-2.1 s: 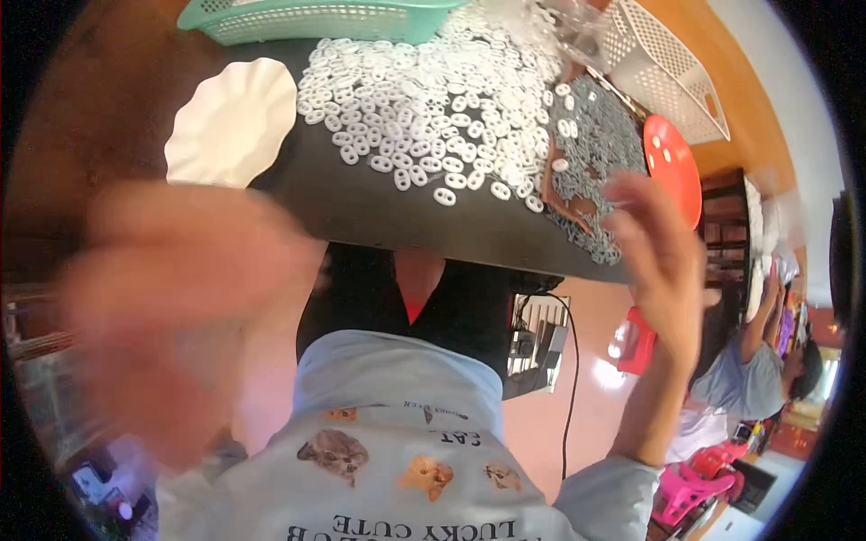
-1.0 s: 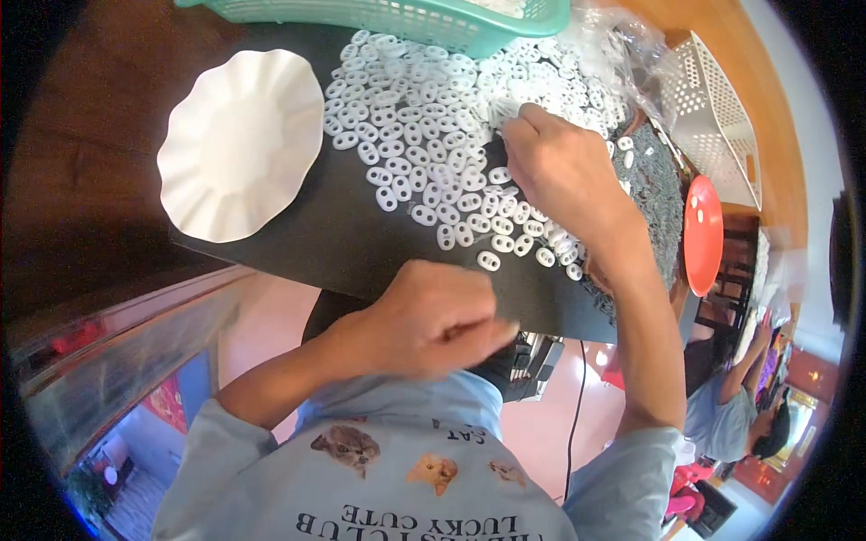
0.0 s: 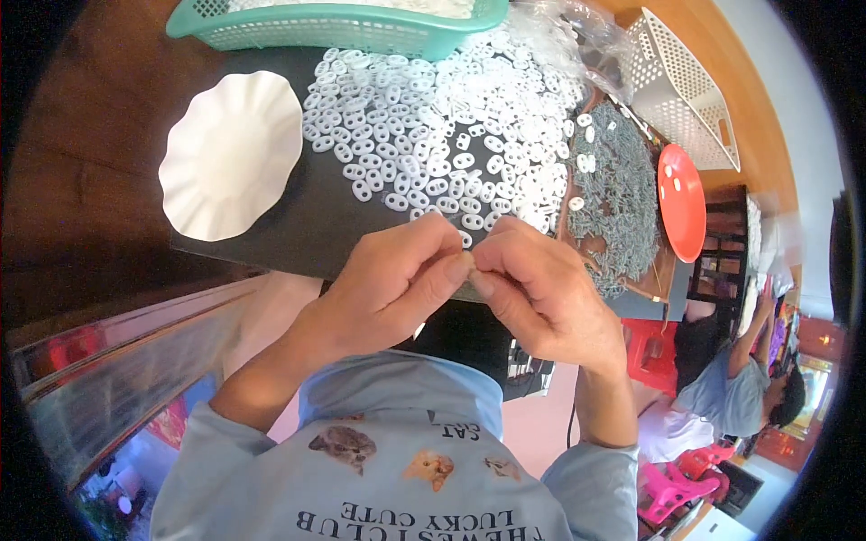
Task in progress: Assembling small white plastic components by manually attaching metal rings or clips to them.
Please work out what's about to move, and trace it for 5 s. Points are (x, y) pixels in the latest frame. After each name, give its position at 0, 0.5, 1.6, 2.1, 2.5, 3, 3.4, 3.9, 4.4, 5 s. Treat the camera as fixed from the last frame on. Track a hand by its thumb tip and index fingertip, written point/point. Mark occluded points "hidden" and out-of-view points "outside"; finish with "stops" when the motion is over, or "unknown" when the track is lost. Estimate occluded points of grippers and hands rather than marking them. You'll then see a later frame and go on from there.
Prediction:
small white plastic cord-lock insert: (486, 198) (469, 257) (488, 262) (482, 246) (479, 247) (476, 249) (488, 240) (555, 195) (578, 199) (523, 253)
small metal coil spring: hidden hidden hidden hidden hidden hidden hidden hidden (580, 210) (539, 235)
left hand: (465, 261)/(446, 264) (460, 270)/(471, 284) (478, 262)/(481, 268) (474, 247)/(480, 254) (471, 249)/(475, 256) (468, 250)/(471, 257) (478, 241)/(491, 245) (548, 189)/(557, 197) (571, 189)/(576, 201) (511, 250)/(520, 256)
right hand: (487, 274)/(489, 271) (481, 263)/(494, 259) (629, 230)/(630, 214) (633, 210)/(632, 207) (628, 206)/(625, 197) (611, 210)/(616, 207) (619, 205)/(622, 204) (566, 205)/(572, 199) (593, 210)/(592, 196) (559, 235)/(556, 239)

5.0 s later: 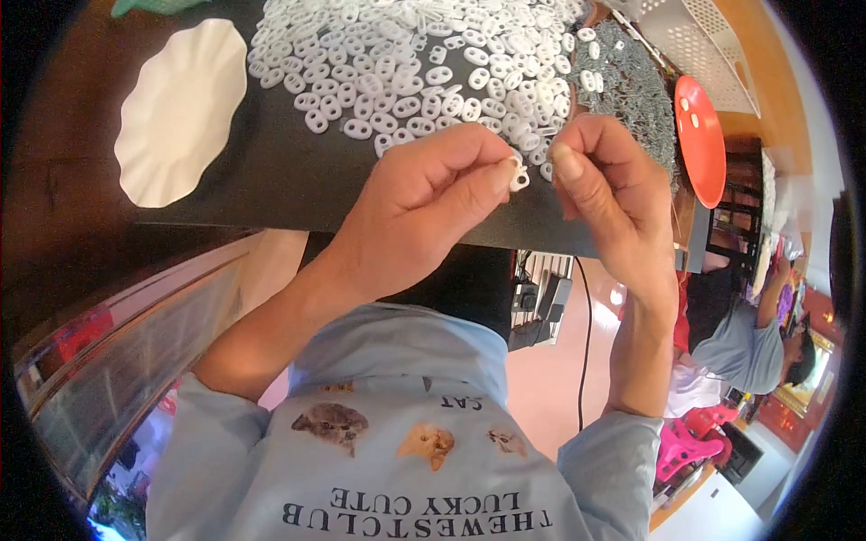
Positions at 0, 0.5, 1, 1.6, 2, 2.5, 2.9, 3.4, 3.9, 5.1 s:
small white plastic cord-lock insert: (517, 174) (472, 194) (472, 190) (472, 187) (470, 195) (460, 197) (463, 186) (469, 189) (466, 193) (449, 195)
small metal coil spring: (538, 155) (483, 186) (483, 187) (483, 188) (483, 189) (480, 183) (478, 179) (484, 184) (482, 187) (466, 188)
white oval two-hole cord-lock housing: hidden hidden hidden hidden hidden hidden hidden (469, 41) (483, 74) (501, 166)
left hand: (500, 169)/(514, 180) (457, 199)/(464, 208) (460, 196)/(463, 205) (460, 189)/(462, 204) (458, 196)/(466, 216) (455, 194)/(461, 213) (450, 186)/(458, 205) (457, 191)/(458, 211) (455, 197)/(453, 212) (432, 185)/(442, 210)
right hand: (563, 152)/(560, 159) (490, 176)/(493, 181) (485, 172)/(489, 177) (481, 171)/(486, 193) (492, 171)/(489, 181) (470, 180)/(486, 196) (521, 117)/(519, 131) (486, 44)/(474, 31) (487, 76)/(484, 54) (502, 138)/(502, 166)

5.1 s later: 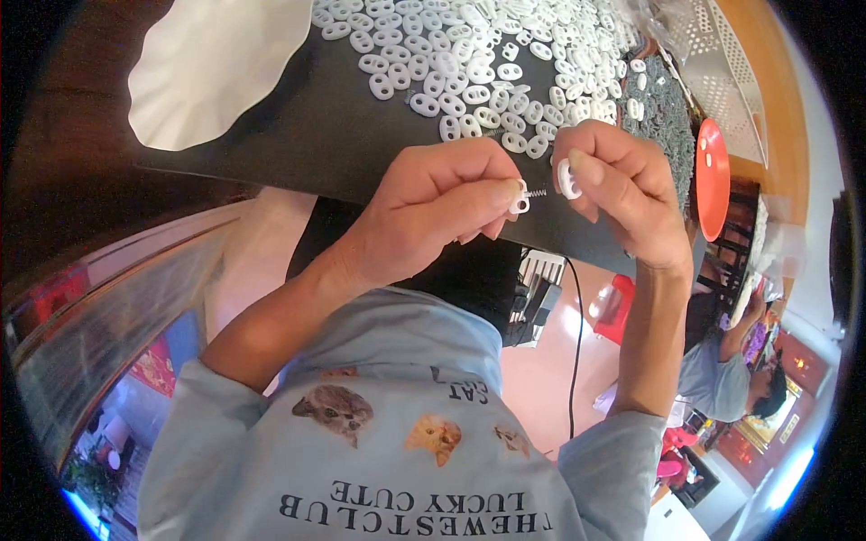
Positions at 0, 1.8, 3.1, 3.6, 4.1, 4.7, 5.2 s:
small white plastic cord-lock insert: (520, 197) (522, 194) (534, 179) (536, 182) (535, 180) (535, 185) (536, 194)
white oval two-hole cord-lock housing: (568, 179) (554, 179) (532, 192) (530, 194) (528, 195) (531, 199) (528, 210)
left hand: (506, 185)/(507, 210) (513, 191)/(508, 214) (513, 161)/(525, 177) (522, 174)/(524, 189) (523, 174)/(525, 192) (520, 172)/(520, 191) (519, 186)/(517, 208)
right hand: (579, 155)/(565, 178) (556, 171)/(559, 182) (519, 205)/(540, 160) (525, 213)/(546, 169) (519, 214)/(540, 170) (520, 214)/(542, 165) (518, 234)/(546, 200)

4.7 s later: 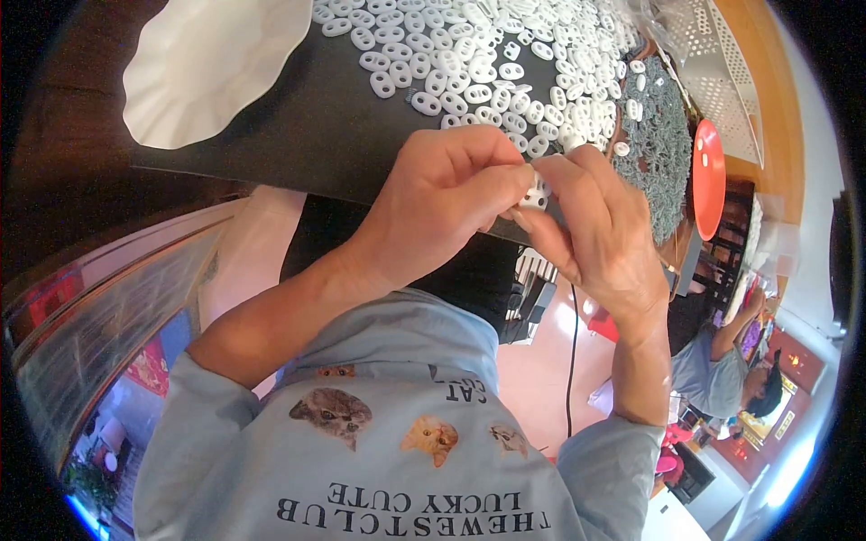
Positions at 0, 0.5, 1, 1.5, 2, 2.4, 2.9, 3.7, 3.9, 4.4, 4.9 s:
small white plastic cord-lock insert: (537, 185) (538, 194) (536, 203) (539, 215) (538, 226) (538, 208) (536, 210) (532, 219) (531, 222) (531, 224) hidden
white oval two-hole cord-lock housing: (533, 199) (529, 210) (532, 212) (535, 224) (534, 234) (530, 225) (528, 223) (527, 224) (526, 229) (528, 235) hidden
left hand: (523, 173)/(522, 191) (521, 186)/(519, 208) (525, 193)/(517, 214) (523, 206)/(520, 221) (524, 219)/(517, 236) (526, 200)/(516, 222) (522, 201)/(513, 223) (515, 208)/(499, 230) (513, 208)/(498, 230) (520, 216)/(514, 237) outside/(562, 531)
right hand: (521, 214)/(544, 165) (519, 234)/(547, 200) (519, 230)/(526, 225) (529, 240)/(529, 238) (523, 256)/(529, 246) (522, 252)/(531, 218) (510, 239)/(542, 190) (504, 234)/(525, 206) (509, 242)/(530, 212) (554, 225)/(539, 224) (722, 191)/(730, 194)

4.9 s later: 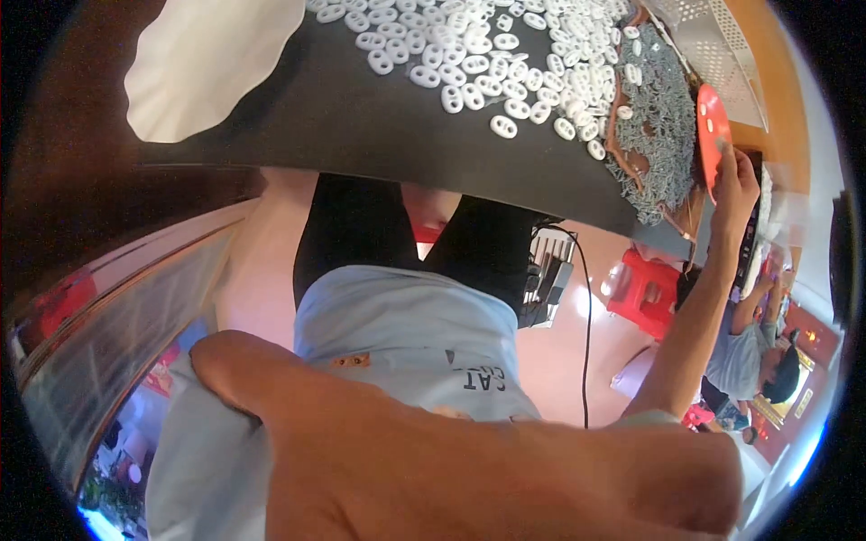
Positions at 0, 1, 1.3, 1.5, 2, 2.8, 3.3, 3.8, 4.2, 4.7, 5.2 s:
small white plastic cord-lock insert: hidden hidden hidden hidden hidden (513, 17) (522, 101) (520, 153) (535, 142) (538, 172) (540, 200)
right hand: (727, 152)/(735, 154) (645, 110)/(643, 104) (641, 109)/(638, 107) (631, 107)/(630, 106) (560, 60)/(551, 41) (531, 34)/(524, 23) (547, 130)/(542, 95) (554, 186)/(540, 141) (556, 176)/(556, 131) (545, 184)/(567, 180) (561, 190)/(566, 191)

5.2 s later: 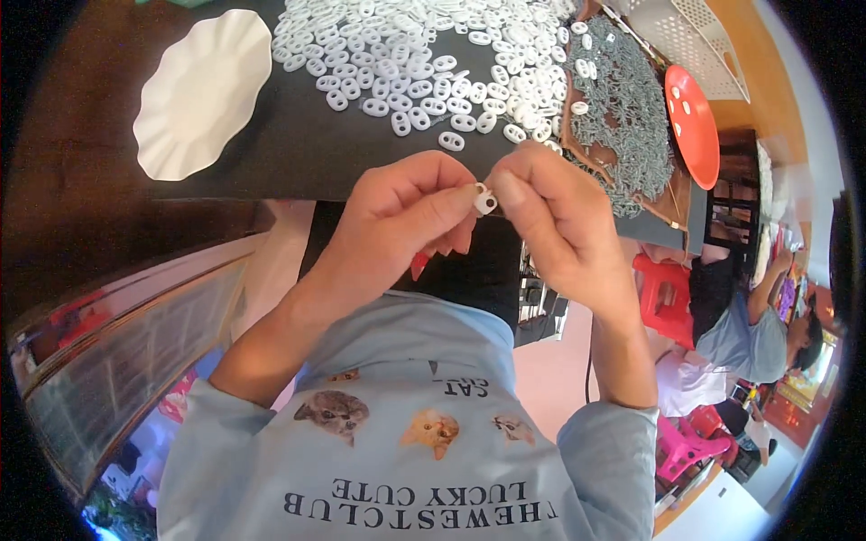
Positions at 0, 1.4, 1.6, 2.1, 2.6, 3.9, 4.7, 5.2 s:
small white plastic cord-lock insert: (484, 200) (481, 192) (479, 190) (480, 192) (468, 193) (479, 177) (591, 130) (534, 130)
small metal coil spring: hidden hidden hidden hidden hidden hidden (602, 130) (545, 124)
left hand: (465, 188)/(472, 202) (475, 196)/(468, 199) (475, 192)/(468, 196) (468, 198)/(464, 200) (453, 196)/(452, 199) (466, 177)/(467, 183) (584, 117)/(588, 124) (511, 116)/(533, 121)
right hand: (501, 187)/(509, 189) (629, 147)/(629, 139) (639, 144)/(639, 139) (620, 123)/(619, 112) (632, 126)/(629, 119) (629, 110)/(630, 112) (602, 139)/(602, 125) (557, 131)/(552, 114)

